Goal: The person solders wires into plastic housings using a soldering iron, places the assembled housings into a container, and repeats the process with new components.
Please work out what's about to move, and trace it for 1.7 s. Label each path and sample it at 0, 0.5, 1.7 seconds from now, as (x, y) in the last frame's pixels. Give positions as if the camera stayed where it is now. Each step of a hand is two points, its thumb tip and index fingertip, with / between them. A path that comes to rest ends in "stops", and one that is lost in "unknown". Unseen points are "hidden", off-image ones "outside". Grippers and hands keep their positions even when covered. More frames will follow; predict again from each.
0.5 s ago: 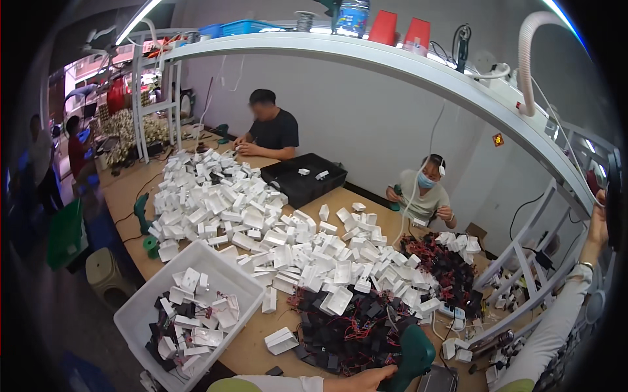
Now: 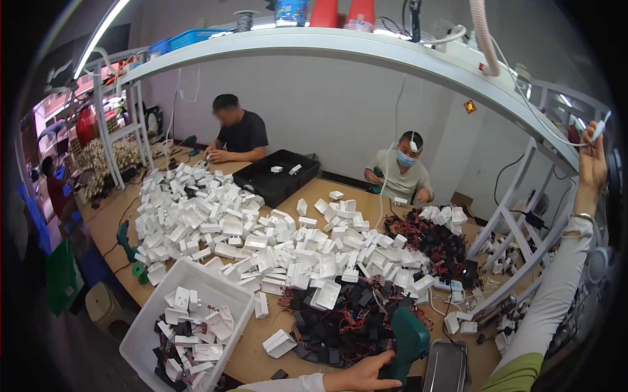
green soldering gun: (409, 339) (393, 353) outside
white inline switch on a cord: (598, 130) (595, 150) hidden
left hand: (397, 387)/(400, 356) outside/(391, 363) outside
right hand: (600, 137)/(594, 121) (589, 166)/(574, 159) outside

